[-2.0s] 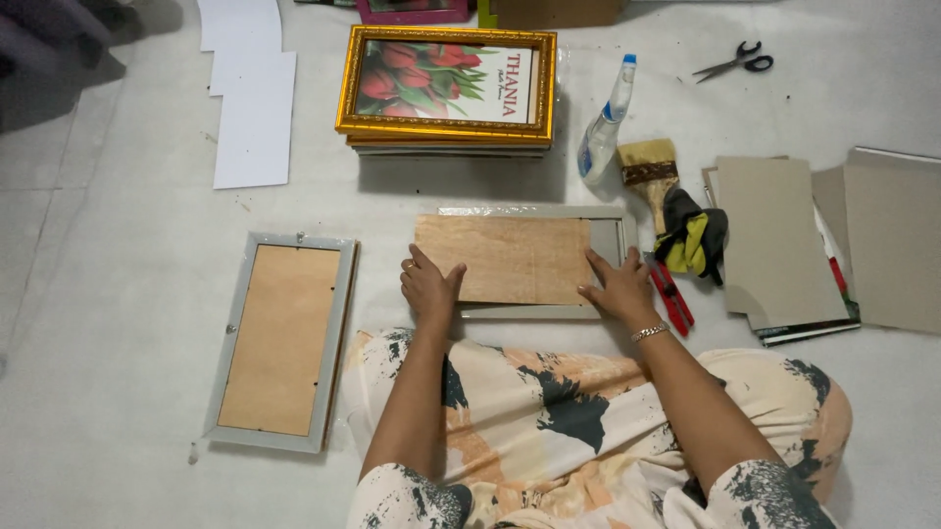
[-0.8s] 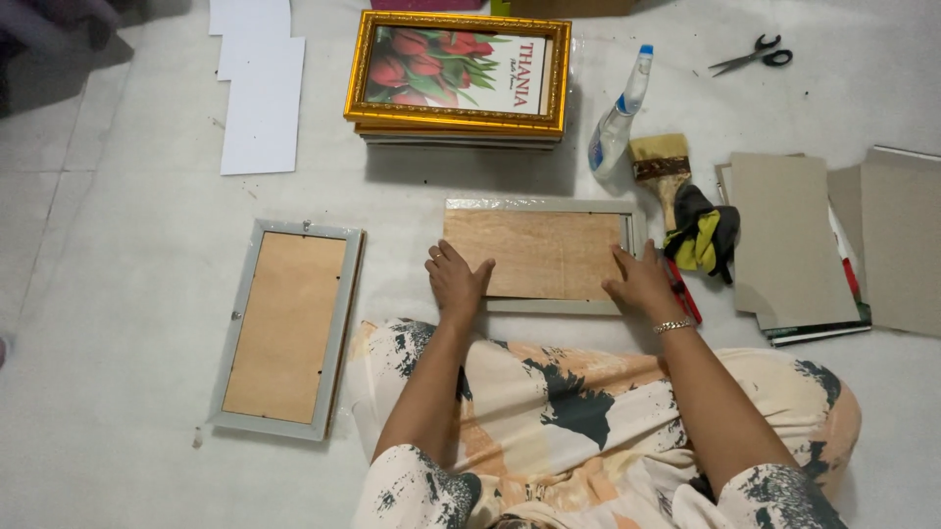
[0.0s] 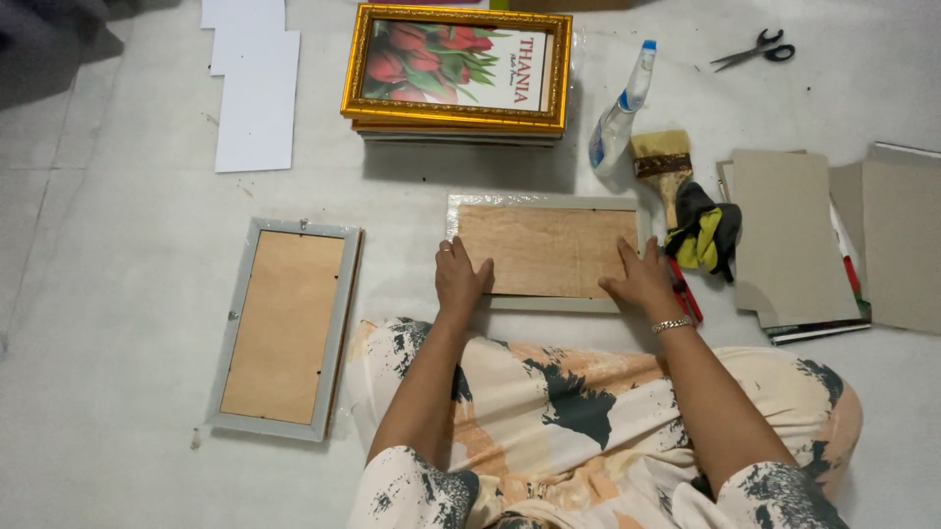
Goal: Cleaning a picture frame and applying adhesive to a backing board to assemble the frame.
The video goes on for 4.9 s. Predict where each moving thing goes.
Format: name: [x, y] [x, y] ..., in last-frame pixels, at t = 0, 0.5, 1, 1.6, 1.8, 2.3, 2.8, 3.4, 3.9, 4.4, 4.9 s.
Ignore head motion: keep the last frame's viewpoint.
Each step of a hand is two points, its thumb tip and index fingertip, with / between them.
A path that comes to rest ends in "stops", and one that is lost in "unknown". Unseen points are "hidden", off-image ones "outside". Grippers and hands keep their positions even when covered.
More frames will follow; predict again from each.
left hand: [492, 265]/[457, 240] [489, 267]/[458, 242] [483, 265]/[456, 239] [468, 254]/[440, 251] [473, 247]/[438, 248] [468, 246]/[441, 247] [480, 275]/[440, 258] [479, 277]/[442, 262] [521, 317]/[526, 273] [507, 282]/[487, 245] [476, 255]/[470, 226]
right hand: [602, 282]/[619, 240] [601, 281]/[619, 240] [600, 282]/[621, 241] [605, 284]/[621, 243] [605, 284]/[620, 244] [604, 282]/[621, 243] [603, 285]/[619, 242] [609, 288]/[621, 239] [618, 290]/[613, 279] [643, 269]/[639, 255] [622, 260]/[627, 243]

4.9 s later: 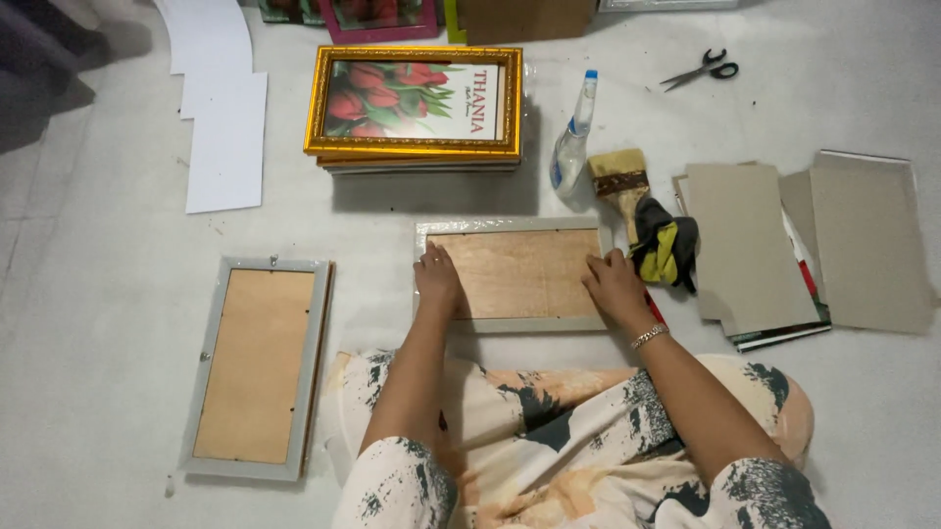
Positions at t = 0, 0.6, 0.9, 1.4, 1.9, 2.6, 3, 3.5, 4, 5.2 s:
wide paintbrush: [623, 185] [624, 186] [643, 180] [623, 228] [629, 214] [619, 272] [614, 272] [615, 259] [620, 287] [612, 206]
left hand: [446, 276]/[439, 249] [452, 293]/[442, 246] [459, 306]/[444, 249] [445, 277]/[441, 247] [445, 276]/[439, 249] [446, 278]/[439, 246] [447, 279]/[442, 247] [447, 276]/[443, 248] [450, 275]/[445, 248] [436, 281]/[394, 276]
right hand: [584, 276]/[589, 259] [635, 235]/[649, 229] [672, 204]/[679, 205] [609, 251]/[625, 237] [615, 228]/[629, 216] [606, 262]/[605, 251] [599, 263]/[612, 266] [599, 253]/[614, 258] [603, 273]/[624, 278] [607, 195]/[611, 184]

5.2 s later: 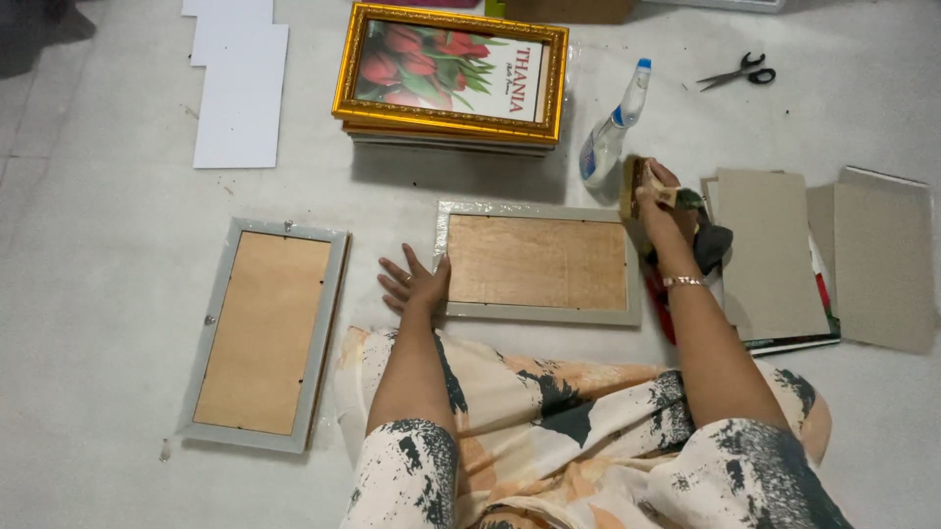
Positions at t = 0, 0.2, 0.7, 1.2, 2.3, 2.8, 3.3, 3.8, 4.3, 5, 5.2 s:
wide paintbrush: [647, 188] [643, 259] [529, 285] [502, 285] [476, 266] [459, 207] [614, 219] [532, 214] [497, 217] [545, 222] [460, 210]
left hand: [446, 254]/[403, 246] [435, 250]/[405, 248] [427, 246]/[404, 247] [421, 240]/[405, 242] [423, 241]/[405, 243] [428, 241]/[406, 244] stops
right hand: [639, 177]/[642, 166] [636, 270]/[635, 242] [525, 299]/[509, 285] [503, 297]/[486, 280] [464, 258]/[468, 255] [465, 218]/[450, 198] [628, 233]/[614, 213] [552, 225]/[537, 211] [503, 228]/[489, 212] [548, 232]/[544, 221] [472, 226]/[457, 204]

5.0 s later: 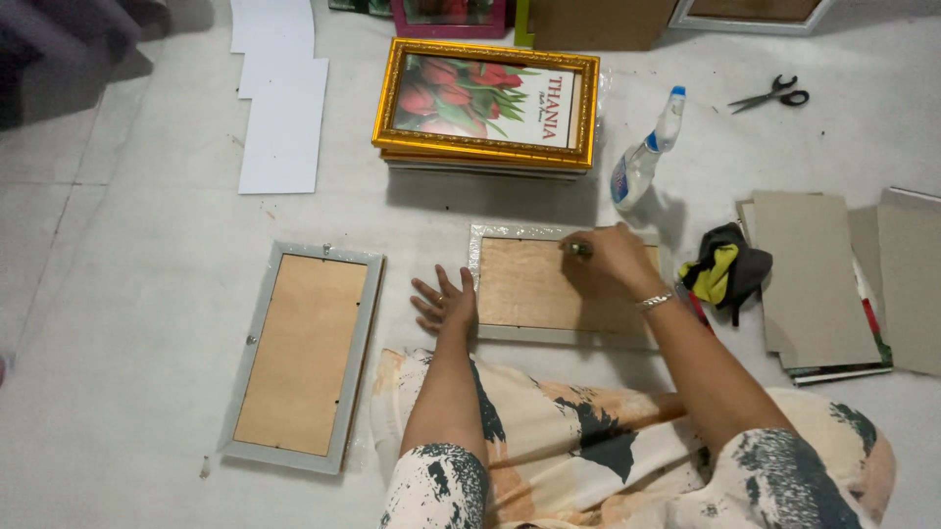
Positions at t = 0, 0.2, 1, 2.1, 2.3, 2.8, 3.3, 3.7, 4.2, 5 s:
wide paintbrush: [575, 248] [490, 237] [645, 238] [509, 233] [506, 288] [519, 290] [548, 294] [608, 237] [648, 253] [671, 272]
left hand: [464, 267]/[436, 270] [461, 266]/[434, 269] [463, 266]/[435, 271] [460, 266]/[435, 271] [458, 265]/[436, 269] [459, 265]/[436, 268] [461, 266]/[436, 270] [462, 266]/[436, 270] [468, 266]/[436, 270] [489, 268]/[436, 267]
right hand: [577, 258]/[573, 248] [502, 253]/[488, 231] [634, 256]/[651, 244] [500, 224]/[505, 229] [491, 276]/[504, 278] [513, 287]/[508, 273] [537, 297]/[528, 282] [604, 236]/[599, 224] [646, 255]/[656, 272] [674, 270]/[663, 264]

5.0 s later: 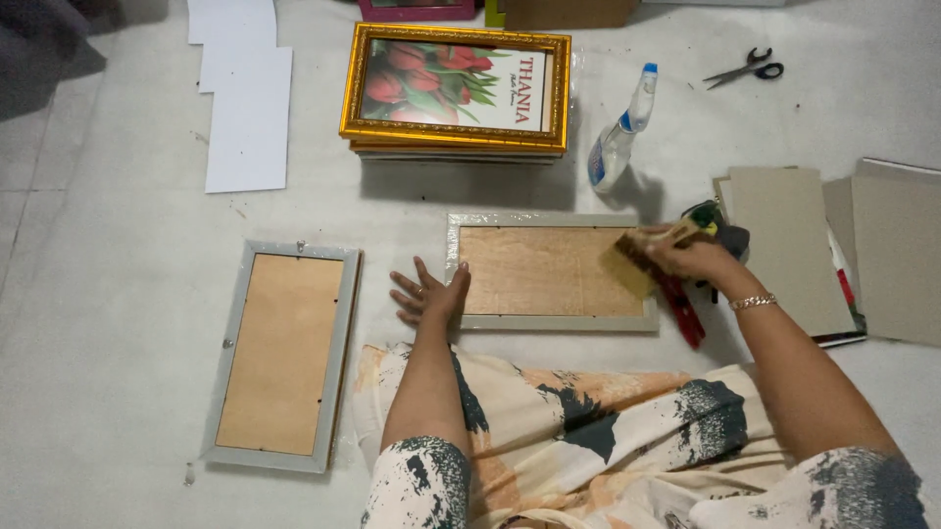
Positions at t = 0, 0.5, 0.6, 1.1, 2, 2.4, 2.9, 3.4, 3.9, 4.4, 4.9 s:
wide paintbrush: [648, 254] [589, 277] [611, 217] [527, 272] [491, 287] [490, 225] [477, 206] [629, 236] [585, 246] [482, 256] [680, 267]
left hand: [466, 259]/[414, 260] [456, 260]/[413, 262] [454, 259]/[413, 262] [449, 257]/[414, 263] [439, 258]/[414, 263] stops
right hand: [651, 252]/[640, 246] [581, 275]/[588, 282] [603, 225]/[599, 212] [519, 277]/[515, 259] [482, 288]/[479, 273] [480, 219]/[486, 213] [465, 206]/[470, 189] [616, 233]/[635, 235] [569, 246]/[583, 243] [480, 260]/[492, 271] [676, 259]/[686, 266]

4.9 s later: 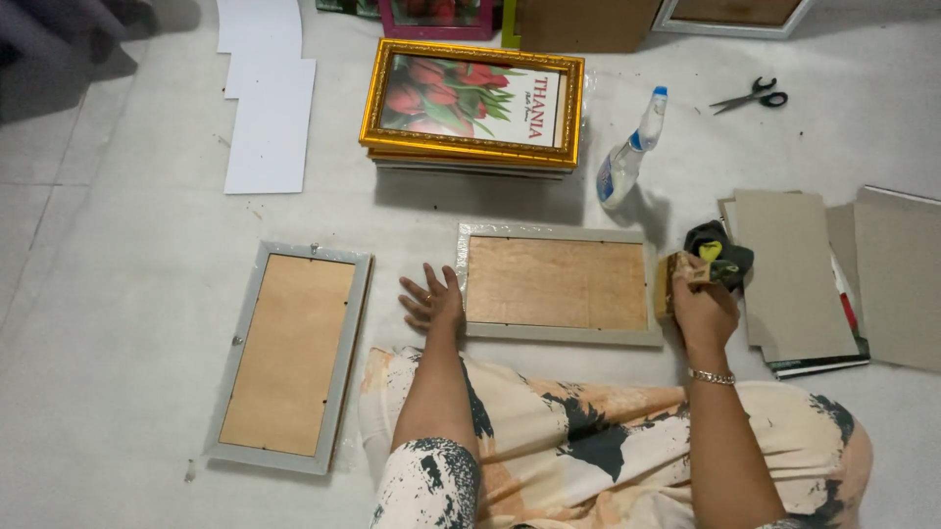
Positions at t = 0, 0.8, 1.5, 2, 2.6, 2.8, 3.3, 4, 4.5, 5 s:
wide paintbrush: [681, 279] [498, 296] [636, 319] [595, 306] [556, 301] [588, 214] [528, 220] [491, 197] [618, 247] [520, 271]
right hand: [677, 271]/[686, 279] [492, 299]/[497, 277] [634, 317]/[627, 305] [604, 303]/[588, 284] [551, 309]/[541, 290] [577, 224]/[576, 213] [516, 227]/[526, 219] [480, 213]/[481, 191] [614, 246]/[628, 247] [508, 269]/[524, 282]

